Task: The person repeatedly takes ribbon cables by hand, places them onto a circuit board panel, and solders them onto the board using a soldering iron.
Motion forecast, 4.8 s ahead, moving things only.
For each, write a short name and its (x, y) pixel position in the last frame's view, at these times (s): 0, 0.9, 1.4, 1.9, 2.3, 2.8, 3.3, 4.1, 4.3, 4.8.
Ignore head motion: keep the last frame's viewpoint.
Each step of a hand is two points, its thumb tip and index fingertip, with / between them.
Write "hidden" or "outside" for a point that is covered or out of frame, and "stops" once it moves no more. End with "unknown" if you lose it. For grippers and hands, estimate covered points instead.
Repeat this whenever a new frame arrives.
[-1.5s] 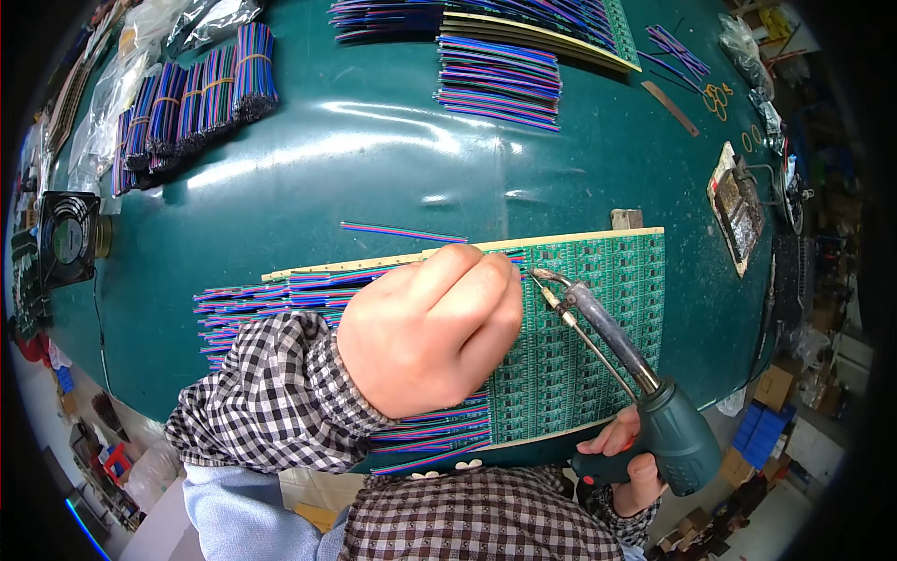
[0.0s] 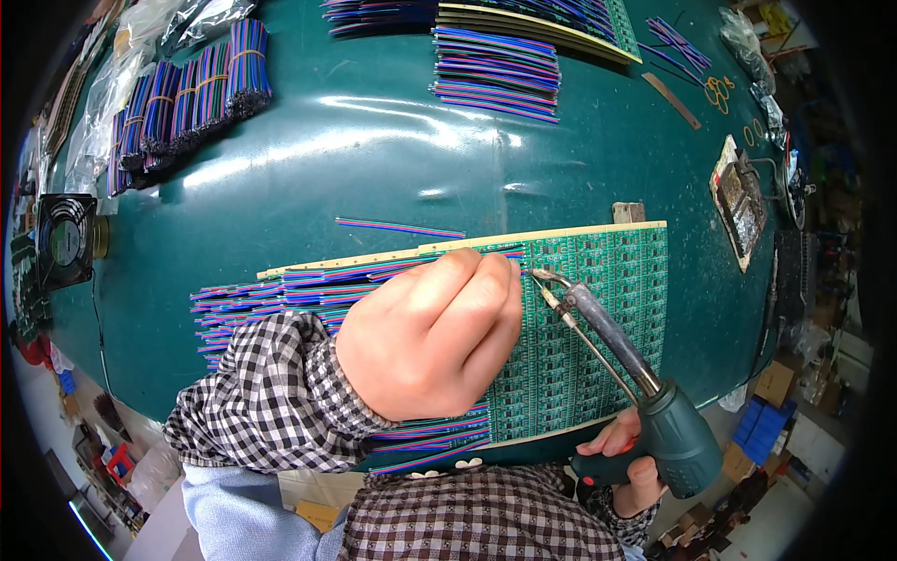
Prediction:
green soldering gun: (663, 415) (666, 417) (663, 416) (666, 417) (699, 400) (715, 381) (715, 382) (697, 399) (684, 417) (661, 420)
multicolored ribbon cable: (516, 262) (516, 264) (516, 263) (513, 260) (509, 261) (466, 271) stops
multicolored ribbon cable: hidden hidden hidden hidden hidden (527, 142) (570, 159) (518, 277) stops
left hand: (479, 313)/(507, 268) (479, 313)/(508, 271) (477, 316)/(509, 271) (476, 313)/(507, 271) (470, 324)/(513, 277) (503, 139)/(502, 125) (523, 162)/(533, 150) (484, 339)/(516, 291) (482, 340)/(504, 293) (485, 330)/(514, 288)
right hand: (639, 467)/(621, 404) (640, 468)/(622, 408) (639, 466)/(620, 406) (642, 468)/(624, 408) (697, 447)/(661, 394) (718, 413)/(685, 372) (715, 418)/(680, 379) (691, 445)/(657, 393) (674, 466)/(643, 409) (637, 470)/(622, 409)

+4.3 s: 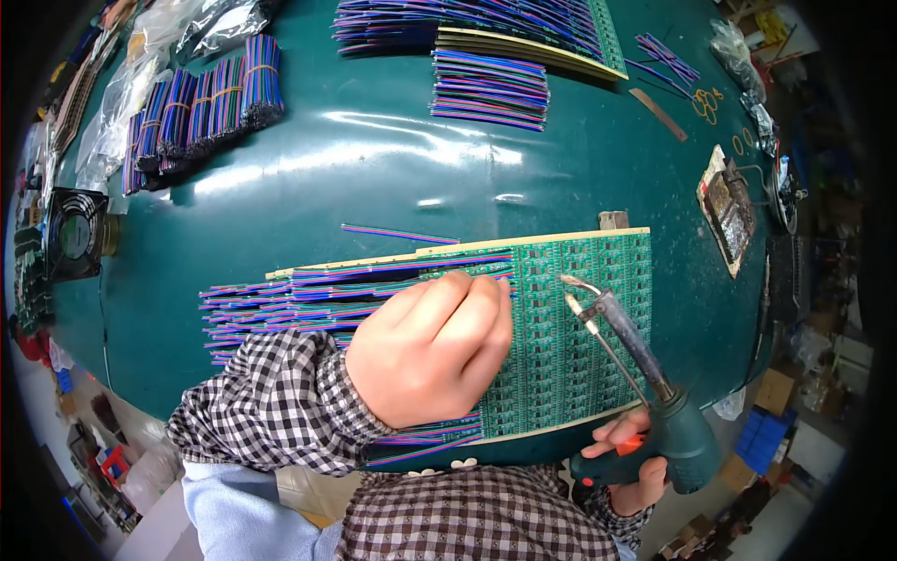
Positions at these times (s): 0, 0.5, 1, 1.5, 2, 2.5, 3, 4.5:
green soldering gun: (673, 415) (651, 419) (644, 416) (653, 421) (650, 420) stops
right hand: (664, 463)/(632, 409) (627, 466)/(613, 409) (622, 464)/(608, 411) (631, 469)/(616, 410) (627, 467)/(610, 413) stops

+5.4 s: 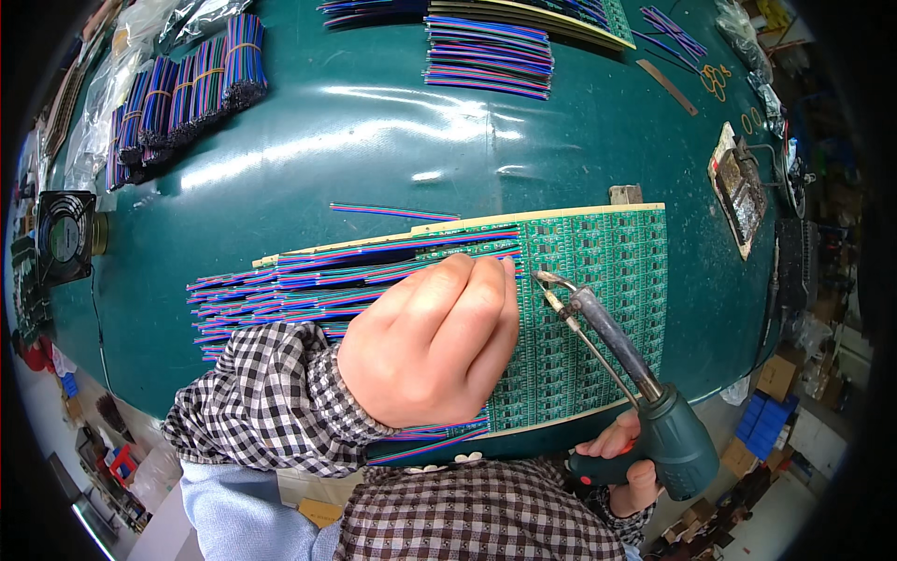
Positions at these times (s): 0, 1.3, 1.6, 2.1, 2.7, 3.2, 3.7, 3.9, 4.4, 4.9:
green soldering gun: (662, 417) (658, 416) (656, 415) (657, 416) (658, 416) (670, 411) (648, 411) (648, 411) (655, 414) (710, 393)
left hand: (476, 301)/(500, 263) (474, 306)/(503, 263) (475, 302)/(501, 262) (472, 307)/(502, 263) (475, 302)/(499, 260) (467, 316)/(504, 271) (469, 317)/(506, 279) (470, 317)/(504, 281) (472, 316)/(506, 280) (468, 323)/(508, 278)
right hand: (639, 469)/(620, 408) (636, 468)/(616, 408) (634, 468)/(616, 408) (636, 468)/(615, 407) (637, 470)/(617, 408) (655, 462)/(628, 401) (632, 463)/(612, 407) (631, 466)/(613, 406) (638, 466)/(617, 405) (707, 436)/(662, 393)

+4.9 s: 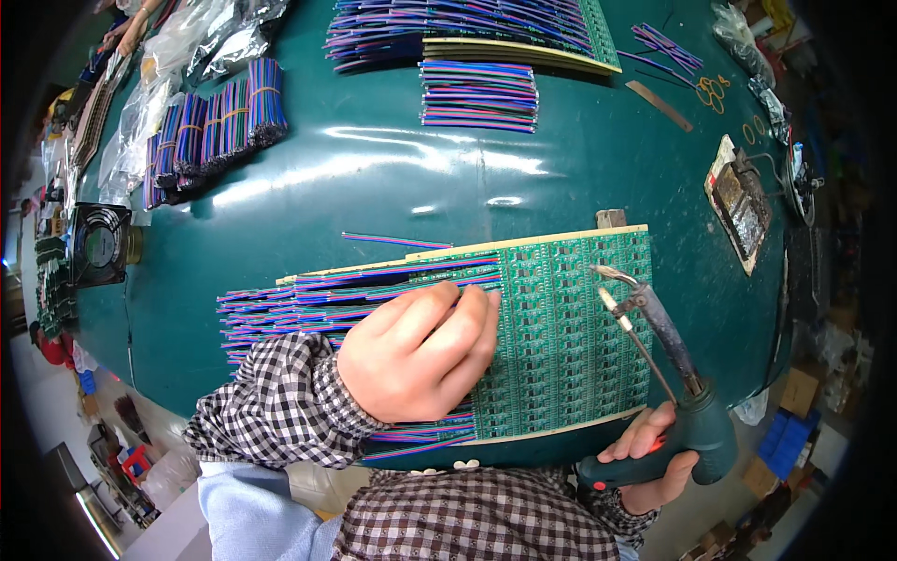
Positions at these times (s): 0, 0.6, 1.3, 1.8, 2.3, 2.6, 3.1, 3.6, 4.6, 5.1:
green soldering gun: (699, 412) (721, 383) (706, 389) (694, 401) (684, 417) (660, 438) (643, 437) stops
multicolored ribbon cable: hidden (510, 152) (503, 130) (508, 310) (499, 306) stops
left hand: (457, 338)/(490, 300) (482, 156)/(484, 141) (460, 141)/(480, 127) (466, 343)/(492, 309) (463, 350)/(494, 308) (462, 350)/(489, 309) stops
right hand: (694, 456)/(651, 412) (728, 418)/(686, 388) (713, 427)/(671, 391) (702, 446)/(655, 406) (684, 463)/(650, 412) (641, 488)/(624, 430) (613, 485)/(607, 428) stops

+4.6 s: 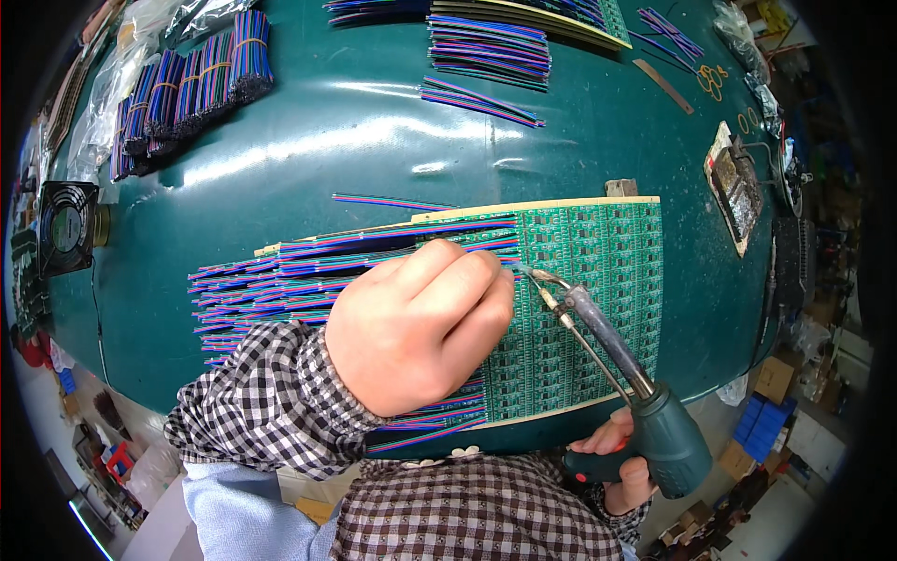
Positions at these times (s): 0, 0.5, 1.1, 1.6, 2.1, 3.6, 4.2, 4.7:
green soldering gun: (655, 412) (655, 416) (653, 415) (654, 416) (657, 415) (653, 416) (707, 389) (705, 378)
multicolored ribbon cable: (481, 111) (481, 111) (481, 111) (481, 111) (481, 111) (481, 111) (481, 111) (512, 161)
right hand: (629, 465)/(610, 406) (632, 467)/(613, 409) (627, 467)/(610, 406) (628, 469)/(612, 408) (639, 465)/(618, 405) (630, 469)/(612, 408) (705, 428)/(664, 391) (708, 414)/(670, 380)

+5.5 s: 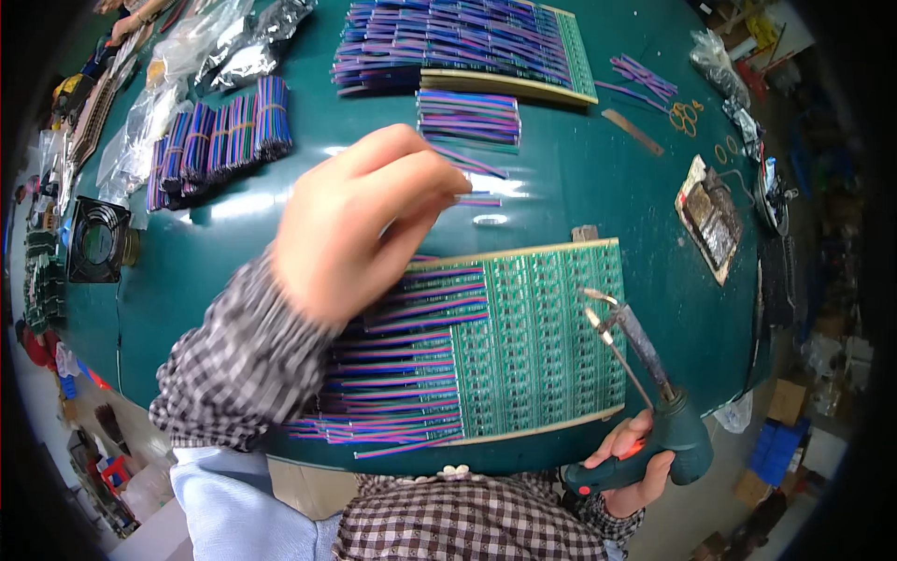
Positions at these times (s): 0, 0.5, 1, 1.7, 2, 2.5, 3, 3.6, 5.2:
green soldering gun: (673, 417) (648, 435) (616, 446) stops
multicolored ribbon cable: (476, 192) (486, 332) (487, 328) (486, 326) (486, 326) (487, 325) (487, 325) (486, 325) hidden
left hand: (433, 211)/(459, 191) (448, 368)/(476, 330) (451, 368)/(476, 329) unknown
right hand: (671, 454)/(639, 416) (634, 486)/(606, 437) (585, 492)/(578, 443) (590, 491)/(586, 439) (590, 489)/(582, 439) (593, 492)/(586, 440) stops

